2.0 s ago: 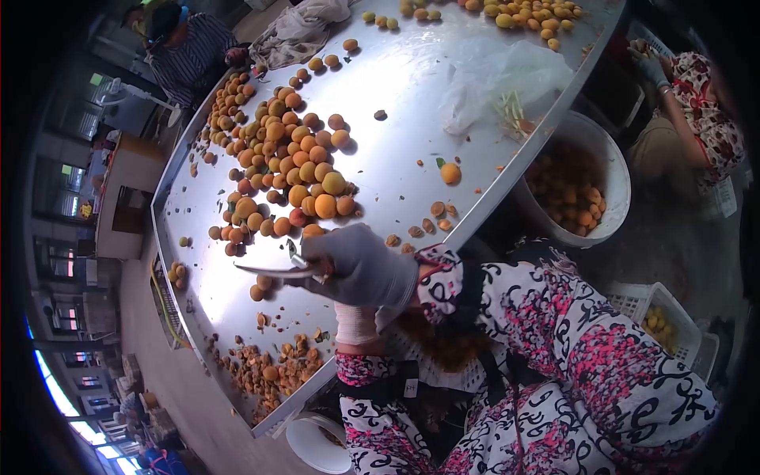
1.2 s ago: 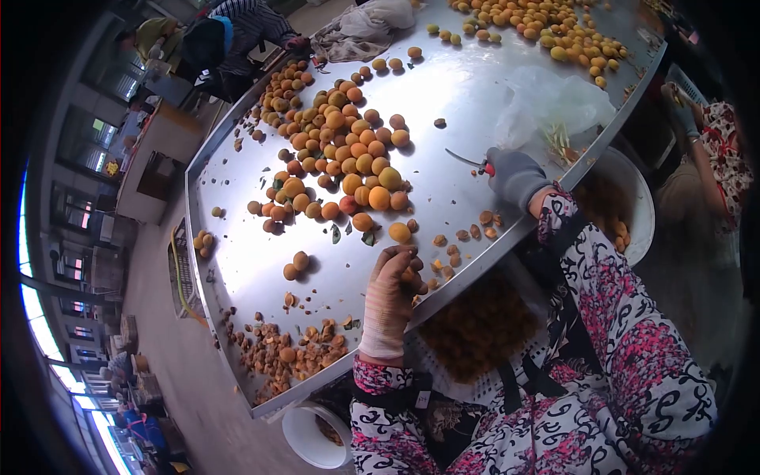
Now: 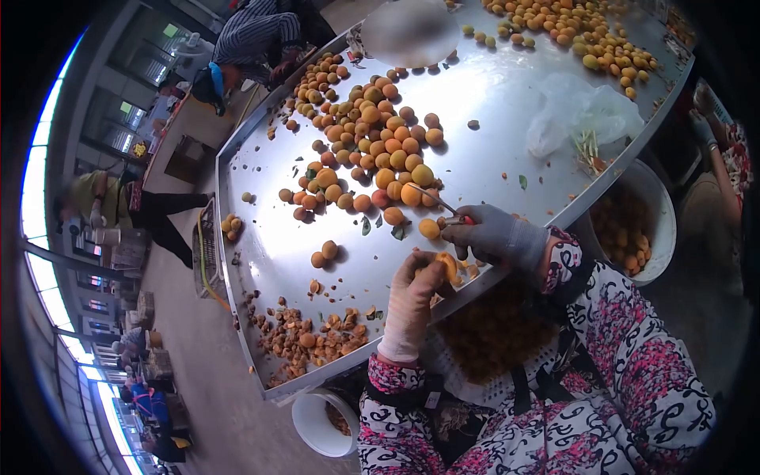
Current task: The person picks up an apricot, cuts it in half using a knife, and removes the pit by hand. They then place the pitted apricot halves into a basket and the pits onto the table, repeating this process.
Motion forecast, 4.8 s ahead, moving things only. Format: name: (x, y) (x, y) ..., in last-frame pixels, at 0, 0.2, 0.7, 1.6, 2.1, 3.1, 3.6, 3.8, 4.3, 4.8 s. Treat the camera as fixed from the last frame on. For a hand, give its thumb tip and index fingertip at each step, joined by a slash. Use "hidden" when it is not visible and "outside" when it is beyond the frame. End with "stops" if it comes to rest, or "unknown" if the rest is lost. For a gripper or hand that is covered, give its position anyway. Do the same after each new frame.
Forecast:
curved knife with red handle: (454, 211) (455, 205) (474, 180) (445, 154) (445, 158) (449, 175) (452, 182) (455, 185) (453, 180) (426, 205)
apricot half: (446, 267) (489, 315) hidden hidden hidden hidden hidden hidden hidden hidden
large yellow-orange apricot: (325, 177) (325, 177) (325, 177) (325, 177) (341, 167) (360, 199) (370, 180) (371, 178) (403, 197) (419, 240)
left hand: (439, 264)/(442, 259) (488, 312)/(482, 307) (386, 253)/(384, 234) (303, 178)/(300, 186) (353, 167)/(332, 164) (331, 192)/(329, 195) (374, 191)/(356, 172) (375, 192)/(357, 170) (415, 208)/(397, 186) (444, 261)/(415, 213)
right hand: (443, 232)/(452, 237) (444, 223)/(454, 229) (465, 194)/(465, 201) (438, 164)/(441, 176) (436, 169)/(442, 183) (440, 186)/(443, 196) (443, 195)/(446, 204) (447, 196)/(451, 207) (441, 188)/(448, 201) (433, 199)/(419, 239)

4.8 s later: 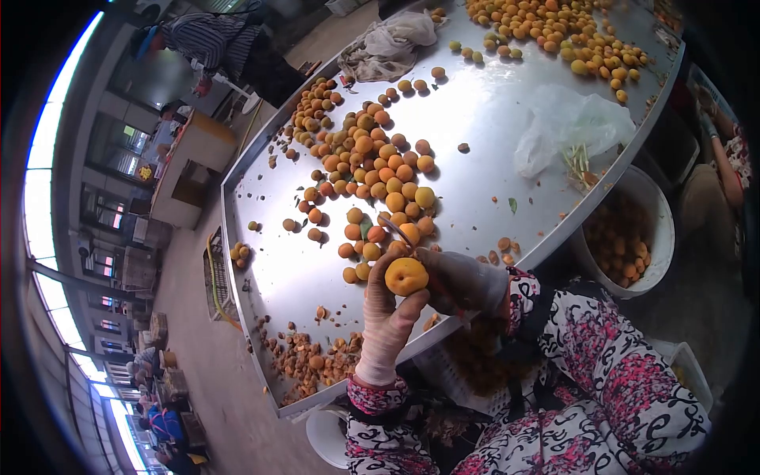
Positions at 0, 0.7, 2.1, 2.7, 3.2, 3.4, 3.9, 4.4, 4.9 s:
curved knife with red handle: (410, 246) (415, 261) (413, 284) (416, 277) (423, 278) (418, 284) (407, 283) (431, 243) (428, 246)
large yellow-orange apricot: (406, 277) (375, 308) (380, 284) (391, 271) (403, 274) (402, 270) (394, 274) (418, 273) (415, 274)
left hand: (427, 298)/(400, 255) (385, 322)/(375, 287) (367, 288)/(383, 268) (380, 278)/(393, 256) (377, 273)/(401, 255) (372, 267)/(403, 249) (374, 271)/(388, 249) (434, 286)/(399, 263) (431, 282)/(403, 250)
right hand: (415, 242)/(406, 277) (421, 283)/(418, 272) (413, 301)/(423, 291) (417, 297)/(426, 295) (420, 298)/(433, 295) (419, 293)/(428, 279) (407, 293)/(408, 287) (413, 254)/(420, 260) (411, 256)/(413, 246)

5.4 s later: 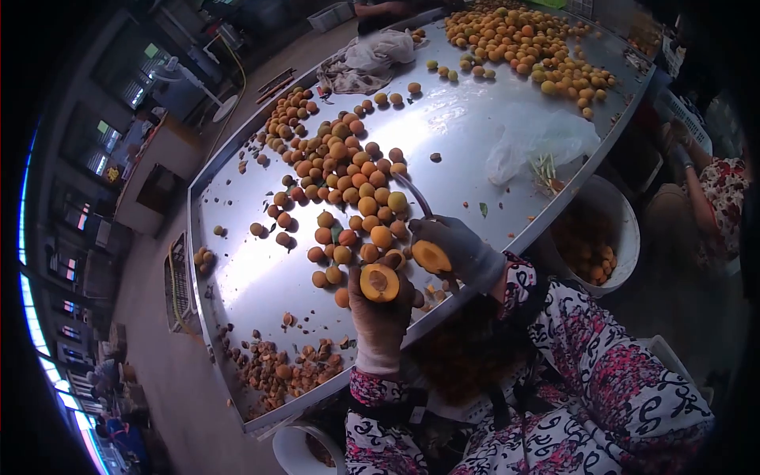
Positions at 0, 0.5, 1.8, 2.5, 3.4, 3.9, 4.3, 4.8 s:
curved knife with red handle: (424, 208) (411, 263) (463, 184) (406, 258) (412, 252) (397, 296) (407, 242) (404, 244)
large yellow-orange apricot: (379, 283) (372, 283) (428, 292) hidden (376, 281) (397, 298) hidden hidden
left hand: (359, 271)/(393, 255) (340, 270)/(378, 251) (406, 269)/(433, 267) (401, 270)/(418, 260) (348, 269)/(376, 256) (378, 283)/(405, 274) (390, 308)/(377, 288) (351, 292)/(340, 282)
right hand: (414, 225)/(403, 221) (399, 282)/(403, 282) (441, 180)/(449, 215) (381, 277)/(396, 272) (411, 268)/(411, 251) (409, 300)/(407, 285) (403, 256)/(411, 242) (399, 263)/(406, 256)

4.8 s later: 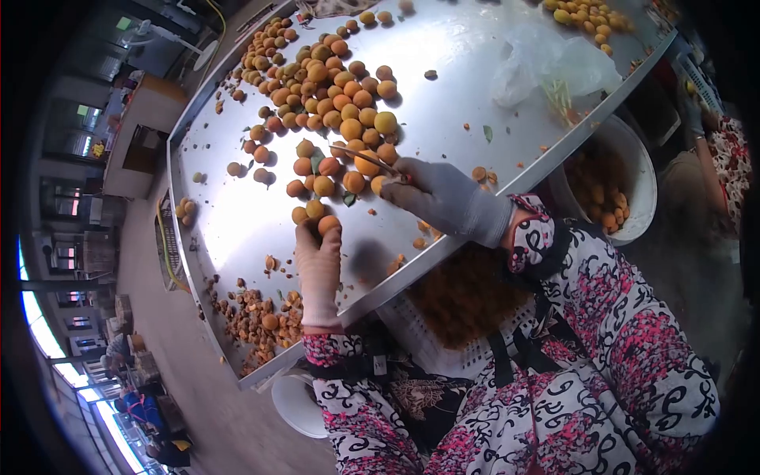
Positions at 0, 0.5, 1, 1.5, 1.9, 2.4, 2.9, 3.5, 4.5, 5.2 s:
curved knife with red handle: (389, 169) (384, 208) (380, 223) (381, 212) (377, 210) (374, 215) (372, 215) (399, 155) (395, 152) (405, 214)
small reddish-orange apricot: (329, 226) (334, 218) (344, 211) (342, 197) (342, 200) (342, 201) (348, 202) hidden hidden (370, 212)
left hand: (333, 229)/(320, 218) (344, 234)/(323, 196) (332, 220)/(350, 191) (336, 204)/(357, 179) (338, 206)/(346, 186) (318, 202)/(345, 183) (321, 194)/(353, 182) (382, 188)/(392, 164) (392, 190)/(395, 177) (335, 201)/(376, 189)
right hand: (383, 192)/(394, 183) (390, 231)/(403, 220) (380, 244)/(389, 236) (380, 232)/(380, 213) (375, 232)/(378, 219) (372, 236)/(377, 219) (370, 230)/(370, 232) (376, 166)/(387, 159) (373, 158)/(386, 154) (392, 242)/(389, 232)

